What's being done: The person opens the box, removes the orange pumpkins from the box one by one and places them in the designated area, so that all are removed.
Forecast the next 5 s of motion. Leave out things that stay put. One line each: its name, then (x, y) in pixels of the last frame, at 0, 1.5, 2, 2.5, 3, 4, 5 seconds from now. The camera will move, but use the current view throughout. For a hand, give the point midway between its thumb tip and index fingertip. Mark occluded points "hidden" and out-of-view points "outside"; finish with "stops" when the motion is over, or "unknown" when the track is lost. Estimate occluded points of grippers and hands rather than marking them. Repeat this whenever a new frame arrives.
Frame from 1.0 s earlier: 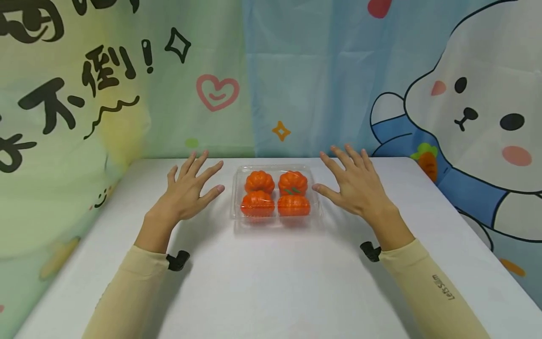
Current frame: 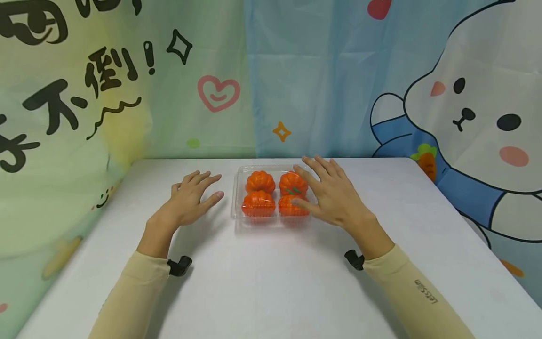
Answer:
left hand: (230, 185) (236, 187) (238, 189) (240, 193) (239, 198) (240, 208) (240, 216)
right hand: (300, 184) (272, 206) (268, 210) (266, 213) (263, 212) (263, 216) (260, 211)

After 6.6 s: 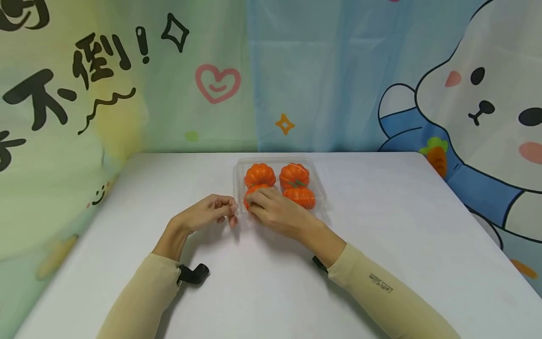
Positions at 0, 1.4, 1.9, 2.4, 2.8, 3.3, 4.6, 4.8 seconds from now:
right hand: (258, 208) (281, 201) (297, 201) (305, 200) (310, 202) (320, 186) (329, 141) (326, 144)

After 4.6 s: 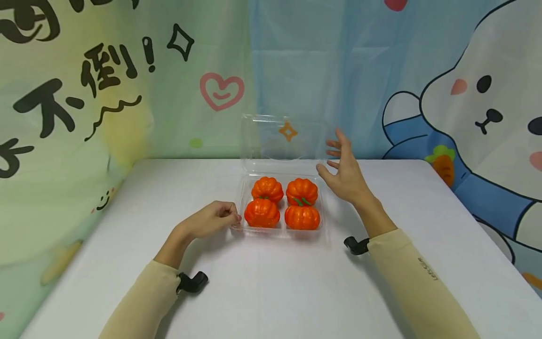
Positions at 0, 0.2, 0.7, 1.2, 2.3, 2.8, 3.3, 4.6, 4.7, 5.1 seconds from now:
small orange pumpkin: (302, 192) (302, 192) (302, 192) (302, 192) (302, 192) (302, 197) (309, 189) (350, 168) (353, 168) (369, 166)
right hand: (332, 148) (328, 151) (324, 160) (321, 169) (307, 183) (304, 190) (307, 181) (350, 168) (354, 168) (372, 166)

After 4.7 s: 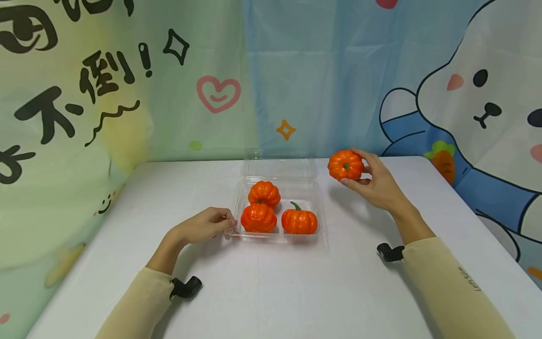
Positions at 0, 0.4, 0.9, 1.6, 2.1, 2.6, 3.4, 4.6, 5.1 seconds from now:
small orange pumpkin: (346, 166) (363, 164) (376, 165) (385, 170) (381, 177) stops
right hand: (351, 166) (369, 164) (384, 164) (395, 166) (391, 170) (389, 166) (366, 174) (325, 193) (315, 200)

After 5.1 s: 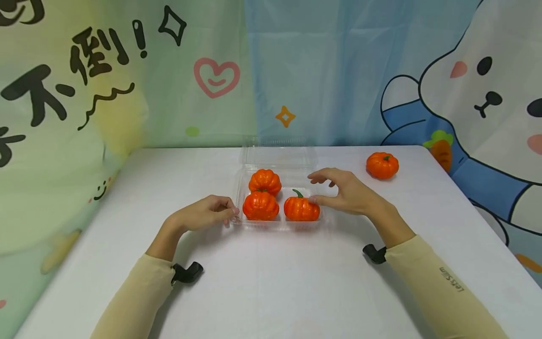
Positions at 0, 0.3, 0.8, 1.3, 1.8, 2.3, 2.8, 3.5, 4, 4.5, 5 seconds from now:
small orange pumpkin: (302, 209) (299, 208) (299, 207) (298, 207) (297, 204) (300, 190) (316, 177) (341, 173) (357, 178) (370, 180) (382, 178)
right hand: (315, 189) (311, 195) (307, 201) (306, 205) (305, 202) (310, 191) (324, 181) (348, 176) (365, 179) (378, 180) (390, 177)

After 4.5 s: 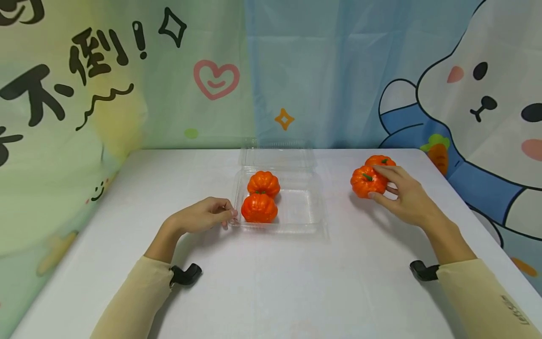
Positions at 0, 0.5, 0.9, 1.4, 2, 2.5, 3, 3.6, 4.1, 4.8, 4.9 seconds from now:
small orange pumpkin: (368, 182) (381, 180) (387, 184) (389, 188) stops
right hand: (376, 182) (388, 180) (393, 181) (396, 184) (399, 185) (395, 181) (377, 175) (344, 166) (322, 167) (301, 170) (299, 171)

